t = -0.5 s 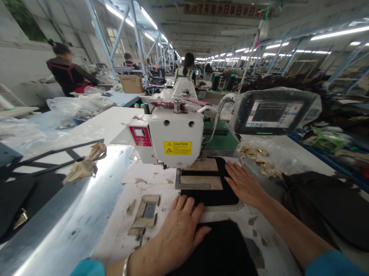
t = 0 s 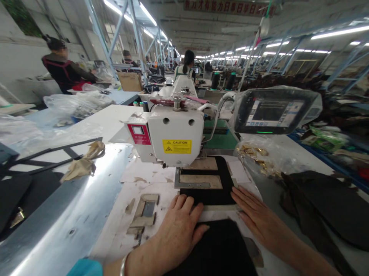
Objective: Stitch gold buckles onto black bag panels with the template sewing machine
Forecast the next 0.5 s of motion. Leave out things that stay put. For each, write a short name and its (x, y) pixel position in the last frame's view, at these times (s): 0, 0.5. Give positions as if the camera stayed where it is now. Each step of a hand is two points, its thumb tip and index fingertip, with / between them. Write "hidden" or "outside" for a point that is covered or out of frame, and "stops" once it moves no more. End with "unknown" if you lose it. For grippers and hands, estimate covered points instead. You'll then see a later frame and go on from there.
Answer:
right hand: (241, 213)/(230, 195) (244, 217)/(231, 204)

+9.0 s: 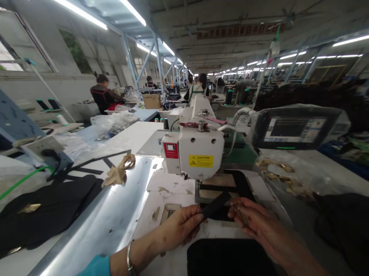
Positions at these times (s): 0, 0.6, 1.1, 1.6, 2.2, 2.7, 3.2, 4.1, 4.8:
gold buckle: (238, 212) (244, 204) (241, 203) (248, 203) hidden hidden hidden (268, 203) (248, 200)
short black strap: (214, 205) (227, 208) (233, 205) (241, 204) (232, 191) (230, 190) (240, 192) (258, 204) (242, 199)
left hand: (204, 215)/(199, 225) (214, 215)/(224, 211) (216, 216)/(222, 215) (224, 216)/(229, 216) (237, 205)/(228, 184) (238, 207)/(224, 183) (237, 202)/(233, 201) (247, 207)/(246, 210) (238, 199)/(237, 201)
right hand: (236, 204)/(230, 206) (238, 204)/(232, 203) (244, 206)/(235, 199) (245, 206)/(239, 198) (233, 189)/(241, 194) (230, 187)/(237, 190) unknown

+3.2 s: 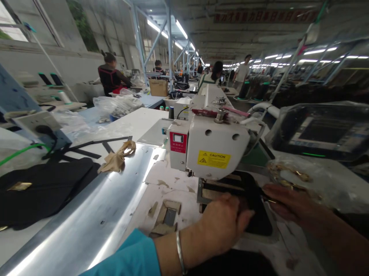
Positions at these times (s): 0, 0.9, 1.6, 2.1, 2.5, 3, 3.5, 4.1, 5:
gold buckle: hidden (289, 219) (261, 209) hidden hidden hidden hidden hidden hidden
short black strap: (254, 199) (276, 217) (254, 207) (239, 193) (239, 193) (240, 194) (239, 193) (235, 192) (232, 191)
left hand: (250, 210)/(243, 207) (260, 218)/(259, 221) (249, 206)/(247, 207) (247, 215)/(235, 187) (248, 212)/(236, 184) (245, 220)/(238, 193) (244, 221)/(235, 193) (243, 218)/(230, 190) (239, 215)/(219, 185)

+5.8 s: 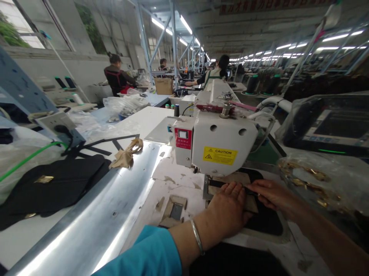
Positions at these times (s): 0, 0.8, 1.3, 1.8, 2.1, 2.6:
left hand: (254, 214)/(245, 189) (248, 210)/(242, 189) (243, 187)/(244, 178) (241, 192)/(240, 180) (240, 193)/(239, 178) (246, 218)/(225, 189)

